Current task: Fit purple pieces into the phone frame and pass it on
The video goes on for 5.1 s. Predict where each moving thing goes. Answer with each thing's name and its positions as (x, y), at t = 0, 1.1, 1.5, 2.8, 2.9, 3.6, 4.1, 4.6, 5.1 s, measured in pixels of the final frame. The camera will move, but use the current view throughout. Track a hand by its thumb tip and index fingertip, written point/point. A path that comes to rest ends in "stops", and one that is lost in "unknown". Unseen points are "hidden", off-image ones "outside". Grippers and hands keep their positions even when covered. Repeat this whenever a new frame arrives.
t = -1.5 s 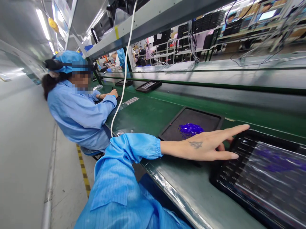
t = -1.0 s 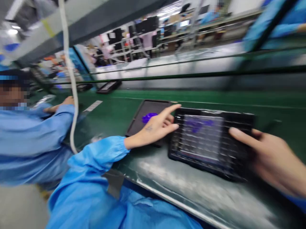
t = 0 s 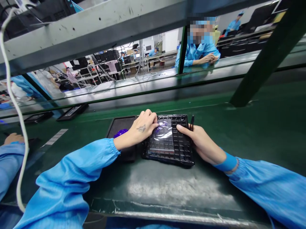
black plastic grid tray: (168, 140) (178, 136) (180, 137) (187, 139) (187, 139) (188, 140) (186, 138) (182, 140) (178, 143)
clear bag of purple pieces: (162, 135) (164, 132) (167, 134) (166, 135) (165, 136) (168, 140) (169, 144) (159, 149) (130, 133)
left hand: (157, 124)/(155, 125) (168, 128)/(164, 126) (179, 129)/(173, 130) (165, 123)/(175, 123) (168, 126)/(176, 130) (176, 136)/(175, 139) (181, 145)/(177, 147) (159, 148)/(155, 148) (127, 120)/(125, 126)
right hand: (175, 125)/(172, 127) (177, 122)/(178, 125) (178, 121)/(179, 125) (178, 122)/(179, 125) (178, 122)/(179, 126) (179, 123)/(181, 127) (177, 124)/(179, 127) (177, 126)/(179, 128) (180, 127)/(182, 130)

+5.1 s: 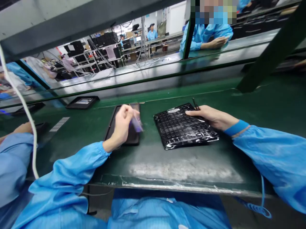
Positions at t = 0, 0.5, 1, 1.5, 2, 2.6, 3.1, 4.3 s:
black plastic grid tray: (185, 126) (194, 128) (217, 139) stops
clear bag of purple pieces: (135, 118) (150, 113) (164, 103) (173, 120) (179, 119) (174, 107) (190, 114) (186, 121)
black tweezers: (196, 106) (209, 107) (217, 99) (203, 106) (202, 108) (224, 97) (206, 109) (201, 114)
left hand: (132, 106)/(130, 112) (151, 104)/(150, 104) (164, 98)/(163, 97) (174, 114)/(174, 110) (177, 107)/(172, 108) (171, 97)/(171, 101) (187, 126)/(186, 120) (195, 114)/(184, 119)
right hand: (184, 113)/(187, 116) (197, 111)/(201, 115) (201, 103)/(202, 105) (191, 109)/(192, 114) (191, 113)/(191, 117) (205, 98)/(198, 104) (192, 112)/(190, 117) (187, 119)/(185, 122)

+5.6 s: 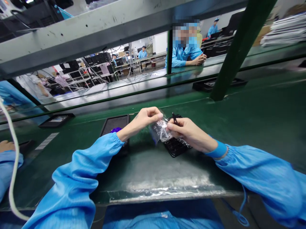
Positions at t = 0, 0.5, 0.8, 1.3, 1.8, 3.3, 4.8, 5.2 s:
clear bag of purple pieces: (160, 130) (156, 121) (163, 128) (160, 133) (160, 134) (164, 127) (147, 130) (127, 120)
small clear bag of pale parts: hidden hidden hidden hidden hidden hidden (169, 128) (191, 118)
black tweezers: (175, 121) (176, 120) (178, 119) (176, 121) (175, 125) (177, 120) (188, 123) (204, 120)
left hand: (166, 114)/(160, 118) (158, 111)/(155, 105) (167, 125)/(164, 125) (164, 125)/(162, 127) (161, 126)/(160, 129) (157, 120)/(156, 124) (143, 120)/(137, 123) (128, 113)/(123, 119)
right hand: (167, 122)/(168, 131) (164, 126)/(166, 130) (166, 125)/(167, 128) (165, 126)/(165, 129) (165, 128)/(166, 133) (165, 124)/(167, 129) (178, 131)/(179, 135) (201, 119)/(191, 114)

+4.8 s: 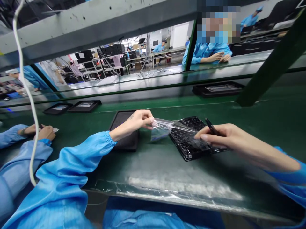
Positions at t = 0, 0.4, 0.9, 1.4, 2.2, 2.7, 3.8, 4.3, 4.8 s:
black plastic grid tray: (194, 137) (194, 137) (194, 137) (194, 137) (194, 137) (194, 137) (194, 137) (194, 137) (199, 141)
clear bag of purple pieces: (161, 129) (142, 117) (152, 125) (161, 136) (163, 143) (162, 142) (155, 139) (165, 142) (193, 131)
small clear bag of pale parts: (187, 130) (214, 123) (200, 128) (201, 118) (183, 128) (176, 126) (245, 129) (248, 142) (235, 159)
black tweezers: (213, 129) (231, 127) (226, 132) (216, 109) (192, 124) (196, 133) (281, 132) (286, 142) (279, 162)
left hand: (159, 119)/(150, 121) (144, 109)/(137, 114) (150, 116)/(144, 121) (154, 125)/(154, 130) (178, 130)/(175, 129) (174, 128)/(172, 133) (149, 131)/(149, 127) (162, 132)/(158, 132) (181, 134)/(186, 118)
right hand: (199, 135)/(198, 140) (228, 126)/(215, 119) (225, 132)/(206, 127) (209, 107)/(196, 100) (181, 122)/(189, 130) (181, 125)/(170, 123) (252, 133)/(248, 129) (254, 135)/(253, 139) (247, 152)/(244, 156)

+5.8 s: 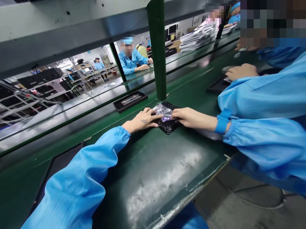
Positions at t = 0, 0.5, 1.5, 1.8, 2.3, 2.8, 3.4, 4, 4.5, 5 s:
black plastic grid tray: (167, 118) (168, 118) (148, 120) stops
small clear bag of pale parts: (175, 118) (182, 117) (179, 118) stops
black tweezers: (195, 111) (195, 107) (162, 147) (159, 142) hidden hidden (97, 144) (98, 144) (101, 143) (104, 142)
black foam tray: (131, 101) (131, 101) (125, 101) (123, 102) (106, 118) (103, 192) (113, 198) (108, 194) stops
silver phone frame: (131, 100) (131, 100) (126, 99) (123, 100) (105, 115) (97, 178) (105, 185) (110, 190) stops
left hand: (157, 126)/(163, 116) (153, 121)/(163, 116) (125, 108)/(125, 104) (114, 116)/(114, 111) (100, 129)/(109, 126) (126, 221)/(140, 207) (111, 213)/(111, 210) (62, 192)/(67, 196) (56, 180)/(57, 182) (61, 181)/(60, 185)
right hand: (176, 121)/(171, 123) (184, 113)/(178, 113) (155, 144)/(144, 139) (151, 141)/(145, 140) unknown

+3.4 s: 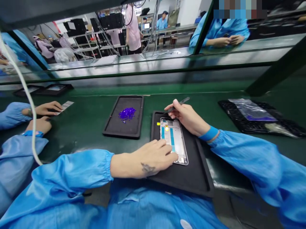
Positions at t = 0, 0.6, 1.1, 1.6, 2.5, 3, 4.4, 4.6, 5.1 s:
black tweezers: (176, 106) (179, 107) (179, 107) (179, 108) (197, 106) (189, 108) (186, 107) (186, 106) (189, 105)
silver phone frame: (173, 141) (174, 146) (174, 146) (174, 146) (174, 146) (174, 146) (174, 146) (174, 146) (175, 151)
tiny purple piece: hidden hidden hidden (133, 112) (165, 112) (165, 112) (166, 117) (166, 116) (173, 113)
left hand: (170, 160)/(167, 157) (143, 125)/(141, 129) (128, 115)/(128, 117) (131, 118)/(130, 120) (170, 112)/(168, 118) (167, 110)/(165, 117) (170, 113)/(166, 120) (166, 109)/(167, 117) (167, 173)/(166, 166)
right hand: (174, 98)/(166, 110) (165, 107)/(168, 108) unknown

